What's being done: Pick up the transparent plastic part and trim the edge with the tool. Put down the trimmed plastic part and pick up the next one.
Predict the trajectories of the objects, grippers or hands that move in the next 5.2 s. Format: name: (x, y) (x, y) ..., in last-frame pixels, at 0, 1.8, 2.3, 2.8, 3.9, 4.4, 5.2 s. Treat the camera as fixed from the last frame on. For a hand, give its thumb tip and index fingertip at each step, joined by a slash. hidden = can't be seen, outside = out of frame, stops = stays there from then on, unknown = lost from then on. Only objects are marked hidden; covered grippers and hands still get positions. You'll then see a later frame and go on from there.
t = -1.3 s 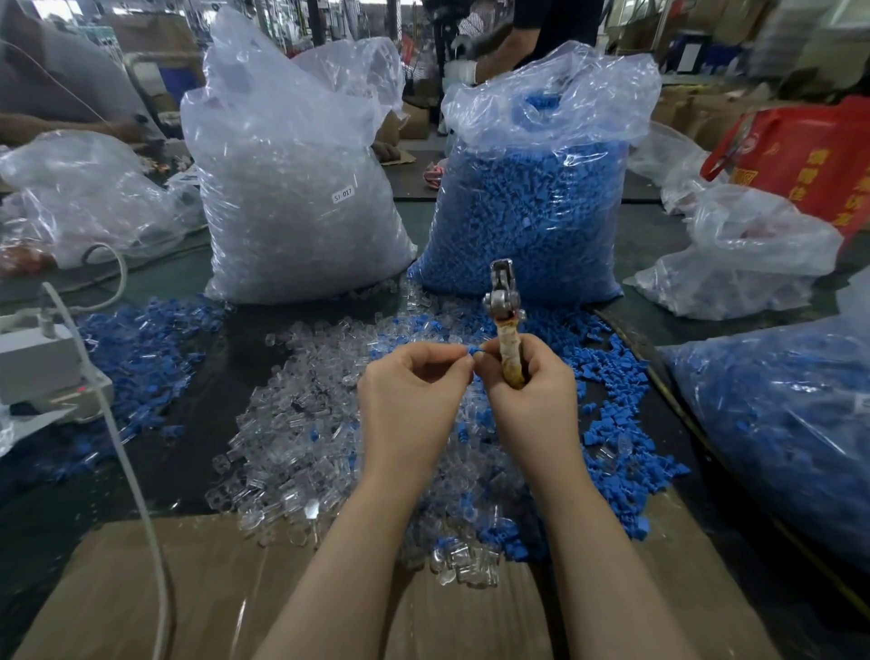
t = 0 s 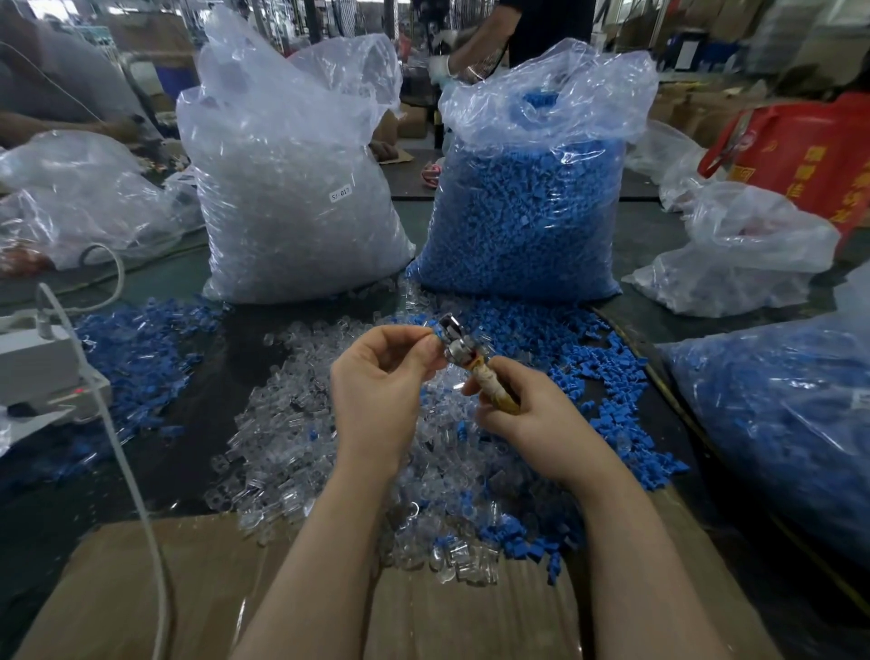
metal cutting pliers with taped handle: (478, 367) (524, 385) (517, 385) (513, 385) (517, 332) (507, 334) (499, 337)
left hand: (435, 342)/(433, 336) (234, 346)/(218, 334) (458, 418)/(454, 374) (459, 385)/(449, 362) (456, 361)/(458, 353) (461, 363)/(461, 356) (465, 359)/(462, 355)
right hand: (475, 411)/(466, 395) (529, 412)/(546, 406) (526, 409)/(540, 401) (529, 411)/(535, 402) (486, 358)/(488, 359) (478, 358)/(495, 362) (482, 367)/(482, 361)

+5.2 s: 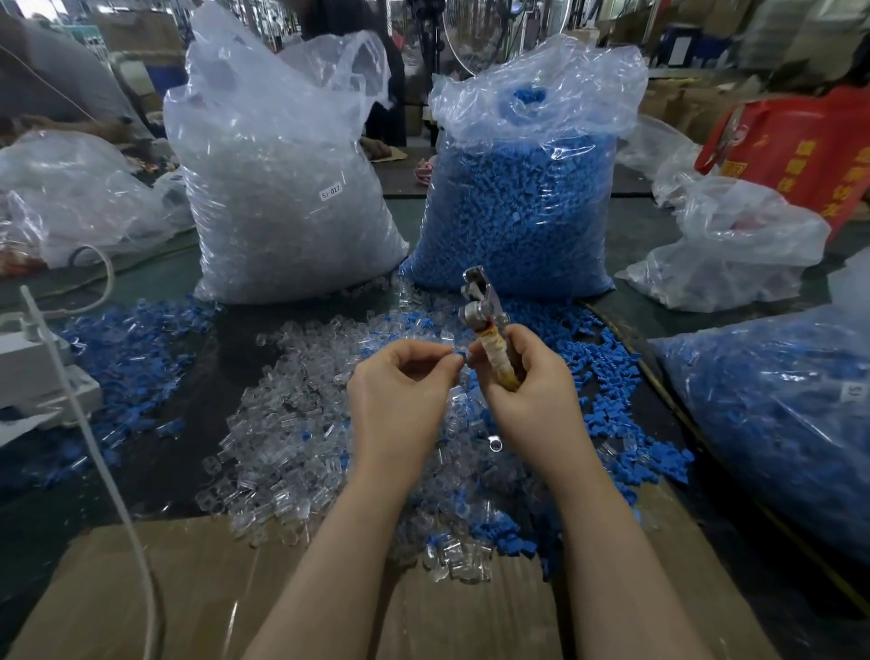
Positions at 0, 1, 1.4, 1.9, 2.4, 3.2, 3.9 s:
metal cutting pliers with taped handle: (491, 333) (476, 367) (475, 367) (523, 352) (517, 372) (506, 382) (509, 359)
small clear and blue plastic part: (461, 354) (439, 337) (438, 337) hidden hidden hidden hidden
left hand: (457, 356)/(454, 353) (435, 345)/(433, 338) (432, 344)/(430, 336) (193, 380)/(191, 372) (146, 417)/(151, 403) (447, 413)/(440, 381) (442, 392)/(439, 403)
right hand: (475, 365)/(474, 358) (484, 413)/(474, 403) (480, 411)/(471, 403) (526, 384)/(530, 385) (527, 395)/(538, 392) (515, 399)/(523, 394) (510, 389)/(525, 388)

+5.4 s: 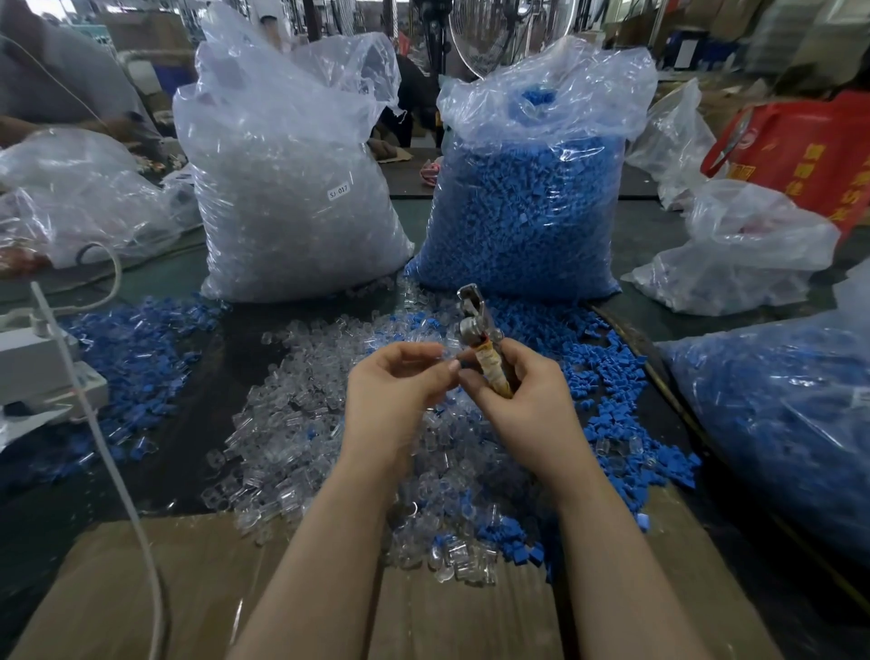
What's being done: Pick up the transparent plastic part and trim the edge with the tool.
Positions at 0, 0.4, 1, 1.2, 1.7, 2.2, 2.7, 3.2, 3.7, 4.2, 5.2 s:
metal cutting pliers with taped handle: (485, 348) (512, 334) (514, 332) (517, 332) (511, 334) (505, 336) (498, 336) (484, 363) (479, 367) (480, 368) (530, 366)
small clear and blue plastic part: (453, 357) (459, 351) (464, 348) (468, 343) (456, 348) (472, 347) (467, 350) (445, 335) (444, 335) (446, 337) hidden
left hand: (455, 371)/(445, 356) (459, 367)/(454, 342) (460, 362)/(456, 342) (457, 345)/(463, 334) (456, 358)/(442, 345) (475, 353)/(468, 348) (464, 347)/(461, 350) (435, 335)/(435, 337) (437, 341)/(439, 340) (438, 342)/(441, 340) (31, 533)/(30, 518)
right hand: (456, 373)/(460, 366) (481, 353)/(480, 354) (480, 345)/(484, 351) (483, 347)/(488, 353) (481, 345)/(487, 354) (477, 346)/(493, 365) (474, 360)/(476, 365) (468, 400)/(462, 383) (477, 409)/(462, 393) (482, 410)/(463, 398) (535, 391)/(546, 383)

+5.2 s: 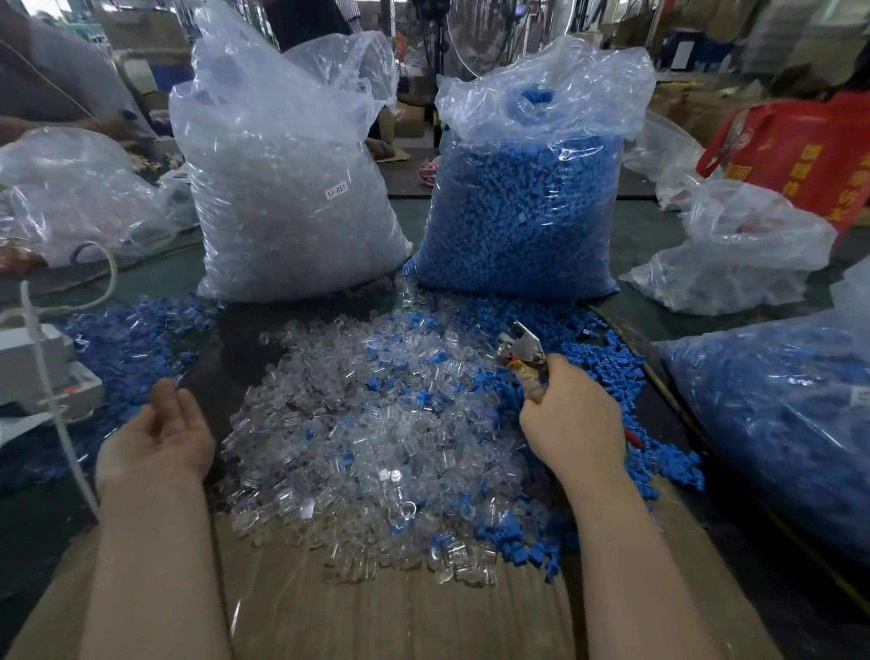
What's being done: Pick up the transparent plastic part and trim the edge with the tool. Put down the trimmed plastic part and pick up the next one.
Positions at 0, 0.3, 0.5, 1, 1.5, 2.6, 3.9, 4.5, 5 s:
metal cutting pliers with taped handle: (526, 366) (530, 376) (521, 382) (514, 383) (518, 352) (513, 330) (532, 324) (516, 329) (506, 335)
small clear and blue plastic part: hidden hidden hidden hidden (432, 366) (453, 347) (472, 343) (476, 334) (463, 339)
left hand: (28, 533)/(27, 519) (177, 373)/(167, 365) (370, 358)/(352, 341) (417, 410)/(418, 397) (429, 365)/(427, 369) (441, 343)/(450, 344) (468, 351)/(460, 336) (478, 346)/(472, 328) (461, 345)/(457, 334)
right hand: (531, 391)/(541, 383) (534, 401)/(553, 389) (526, 406)/(541, 397) (522, 405)/(536, 400) (522, 373)/(530, 379) (475, 347)/(478, 346) (489, 337)/(494, 339) (481, 336)/(484, 340) (477, 351)/(473, 345)

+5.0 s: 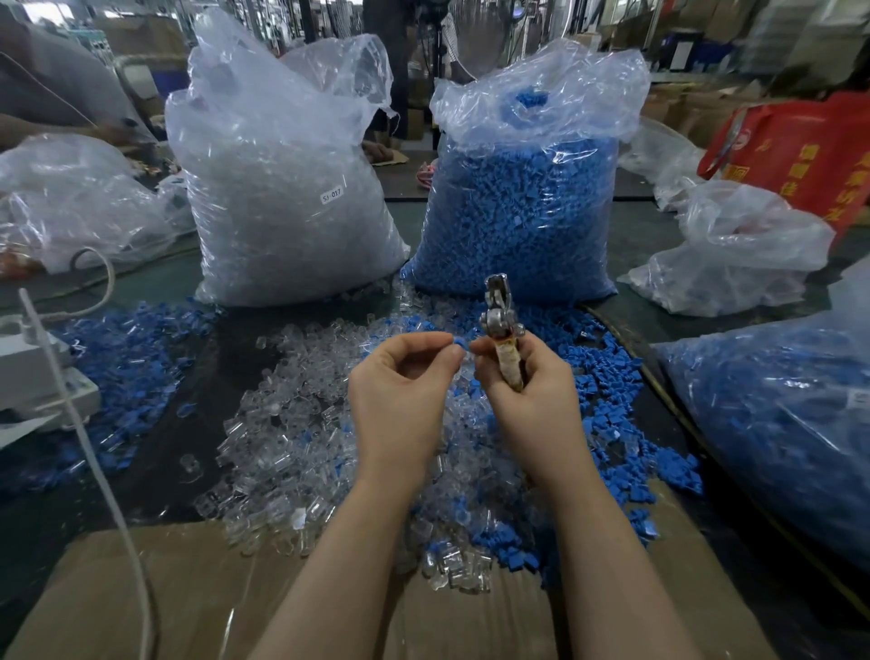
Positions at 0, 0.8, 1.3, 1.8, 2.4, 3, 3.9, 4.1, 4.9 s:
metal cutting pliers with taped handle: (504, 339) (481, 369) (481, 372) (501, 356) (532, 369) (520, 385) (514, 377) (525, 352) (513, 336)
small clear and blue plastic part: (461, 343) (447, 337) (447, 337) (308, 324) hidden hidden hidden hidden hidden
small clear and blue plastic part: hidden hidden hidden hidden hidden hidden hidden (447, 376) (465, 362)
left hand: (459, 349)/(455, 339) (443, 348)/(441, 335) (443, 351)/(441, 336) (304, 334)/(297, 326) (150, 408)/(155, 388) (428, 418)/(409, 382) (458, 396)/(434, 394) (458, 382)/(446, 372) (463, 370)/(455, 360)
right hand: (475, 355)/(471, 350) (479, 403)/(462, 395) (484, 409)/(465, 402) (500, 391)/(491, 383) (541, 394)/(548, 400) (523, 402)/(539, 399) (522, 393)/(534, 400) (519, 365)/(533, 373) (471, 358)/(478, 356)

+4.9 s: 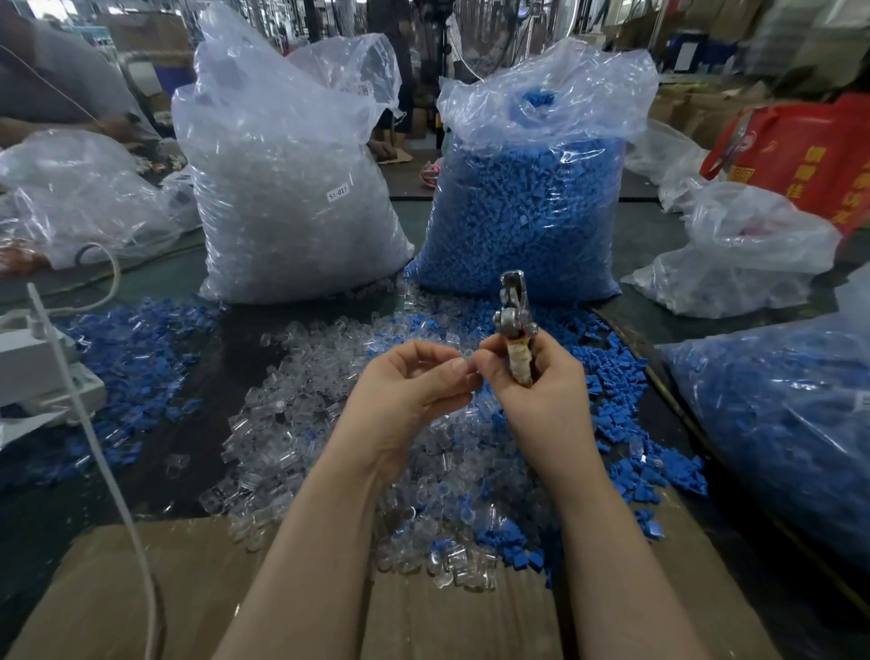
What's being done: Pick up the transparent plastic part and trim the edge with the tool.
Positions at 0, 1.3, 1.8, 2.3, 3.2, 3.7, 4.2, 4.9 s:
metal cutting pliers with taped handle: (517, 336) (521, 338) (516, 339) (522, 338) (511, 340) (508, 339) (504, 340) (483, 365)
small clear and blue plastic part: (469, 362) (454, 355) (462, 354) (460, 356) (466, 353) (470, 348) (463, 350) (450, 336)
left hand: (467, 369)/(459, 359) (456, 360)/(452, 357) (456, 361)/(462, 362) (447, 357)/(456, 354) (464, 354)/(456, 349) (471, 356)/(466, 353) (464, 351)/(461, 356) (443, 343)/(441, 341)
right hand: (474, 357)/(482, 355) (486, 350)/(486, 347) (481, 350)/(481, 352) (490, 347)/(491, 355) (477, 347)/(487, 356) (481, 345)/(485, 357) (474, 354)/(471, 357) (465, 394)/(460, 383)

